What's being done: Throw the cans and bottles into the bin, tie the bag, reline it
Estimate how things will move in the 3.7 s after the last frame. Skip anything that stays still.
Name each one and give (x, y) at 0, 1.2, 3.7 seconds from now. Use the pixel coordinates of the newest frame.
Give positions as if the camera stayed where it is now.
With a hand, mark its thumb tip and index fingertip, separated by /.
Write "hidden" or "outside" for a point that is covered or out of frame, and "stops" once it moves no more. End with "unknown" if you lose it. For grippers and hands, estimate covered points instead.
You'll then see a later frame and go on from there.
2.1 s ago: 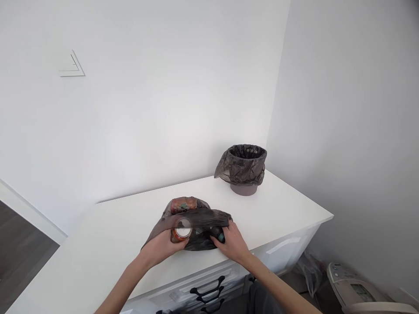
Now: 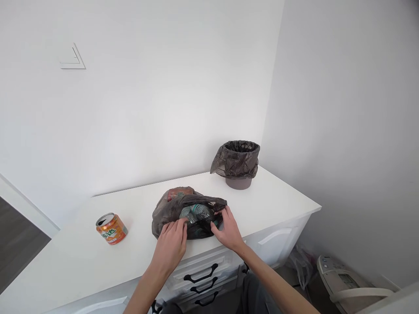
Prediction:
loose dark plastic trash bag: (187, 214) (195, 221) (189, 232)
clear bottle with teal cap: (195, 214) (201, 227) (90, 227)
left hand: (186, 227)/(189, 225) (189, 232)/(202, 224) (89, 220)/(57, 214)
right hand: (214, 223)/(214, 215) (222, 215)/(226, 225) (219, 217)/(219, 225)

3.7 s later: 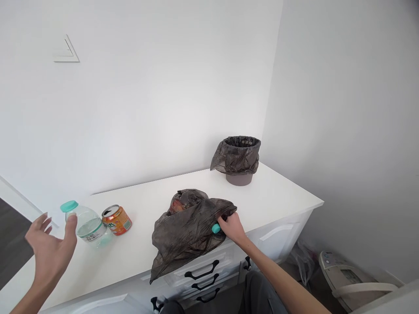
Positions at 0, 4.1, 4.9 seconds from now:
orange soda can: (177, 206) (210, 257) (140, 264)
left hand: (85, 217)/(51, 212) (81, 260)/(59, 253) (155, 273)/(141, 243)
right hand: (219, 213)/(219, 222) (219, 273)/(222, 245) (242, 257)/(234, 238)

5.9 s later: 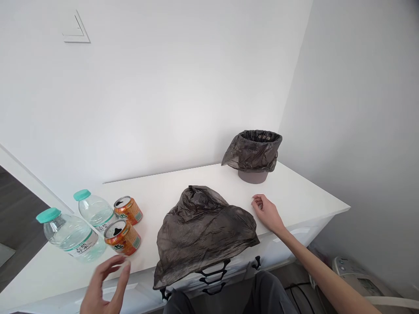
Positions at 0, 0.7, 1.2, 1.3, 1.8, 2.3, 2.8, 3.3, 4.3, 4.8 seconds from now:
loose dark plastic trash bag: (203, 232) (203, 232) (205, 234) (203, 233) (214, 244) (214, 240) (206, 237) (204, 232) (196, 223) (211, 223)
left hand: (131, 266)/(120, 255) (140, 246)/(134, 238) (164, 261)/(158, 244) (175, 267)/(167, 245) (179, 245)/(182, 236) (196, 229)/(196, 215) (189, 229)/(185, 216) (178, 215)/(174, 206) (177, 217)/(172, 205) (178, 256)/(181, 236)
right hand: (254, 203)/(253, 200) (256, 203)/(254, 200) (256, 245)/(250, 214) (258, 230)/(247, 215) (259, 206)/(256, 201) (261, 192)/(265, 185) (235, 249)/(223, 235) (235, 226)/(227, 205) (222, 281)/(203, 241) (259, 217)/(253, 221)

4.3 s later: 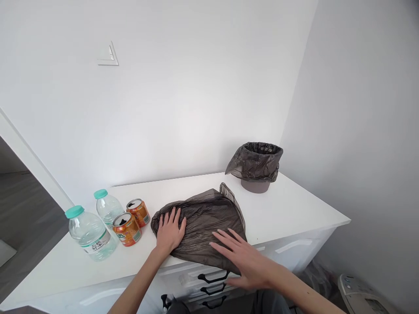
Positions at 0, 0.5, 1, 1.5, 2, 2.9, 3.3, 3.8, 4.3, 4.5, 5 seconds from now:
loose dark plastic trash bag: (202, 227) (218, 227) (219, 224) (213, 222) (216, 227) (222, 226) (221, 236) (218, 231) (210, 230) (208, 230) (258, 206)
left hand: (184, 221)/(179, 210) (186, 256)/(189, 238) (187, 223)/(193, 205) (183, 231)/(190, 217) (173, 232)/(167, 214) (217, 239)/(220, 226) (206, 243)/(204, 248) (213, 232)/(222, 222) (205, 238)/(209, 221) (190, 237)/(194, 223) (187, 230)/(187, 223)
right hand: (227, 283)/(210, 243) (263, 221)/(257, 226) (200, 229)/(198, 211) (222, 205)/(220, 198) (194, 254)/(193, 215) (218, 276)/(211, 230) (234, 234)/(232, 242) (220, 231)/(214, 219) (224, 227)/(222, 215) (232, 231)/(231, 225) (277, 197)/(276, 193)

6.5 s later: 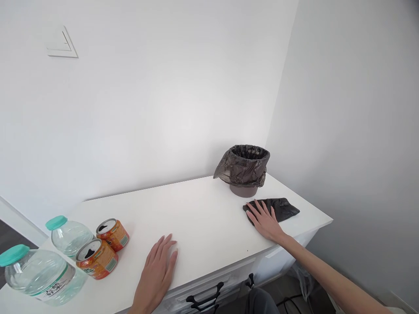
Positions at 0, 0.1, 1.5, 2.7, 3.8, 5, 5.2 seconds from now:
clear bottle with teal cap: (72, 238) (72, 238) (72, 238) (72, 238) (72, 238) (72, 238) (67, 247)
clear bottle with teal cap: (43, 276) (43, 276) (43, 276) (108, 181) hidden hidden hidden
small mauve bin with dark liner: (246, 170) (246, 170) (246, 170) (246, 170) (204, 203) (210, 215) (210, 215)
left hand: (176, 255)/(178, 243) (176, 255)/(177, 243) (154, 265)/(156, 252) (5, 199)/outside (193, 178)/(195, 176) (69, 217)/(68, 207) (59, 232)/(65, 224)
right hand: (249, 213)/(249, 203) (253, 205)/(252, 195) (234, 199)/(234, 193) (237, 225)/(237, 235) (223, 172)/(221, 167) (254, 198)/(252, 196) (248, 206)/(247, 206)

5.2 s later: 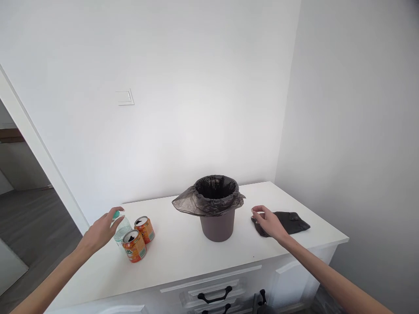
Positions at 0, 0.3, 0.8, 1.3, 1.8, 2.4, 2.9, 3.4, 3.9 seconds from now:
orange soda can: (145, 229) (145, 229) (145, 229) (145, 229) (145, 229) (157, 169) (205, 200) (205, 200) hidden
orange soda can: (134, 246) (134, 246) (134, 246) (134, 246) (134, 246) (134, 246) (134, 246) (133, 224) (210, 190)
clear bottle with teal cap: (122, 229) (105, 171) (226, 185) (226, 195) stops
left hand: (123, 215)/(123, 212) (96, 169)/(80, 156) (222, 182)/(221, 178) (158, 200)/(155, 196) (149, 219)/(142, 211) (151, 168)/(144, 165) (167, 204)/(162, 195) (136, 226)/(126, 218) (211, 193)/(200, 181)
right hand: (253, 211)/(253, 212) (256, 209)/(255, 208) (234, 184)/(236, 179) (234, 183)/(237, 179) (233, 186)/(235, 181) (230, 189)/(230, 183) (230, 188)/(228, 185) (230, 190)/(226, 189) (231, 190)/(226, 190)

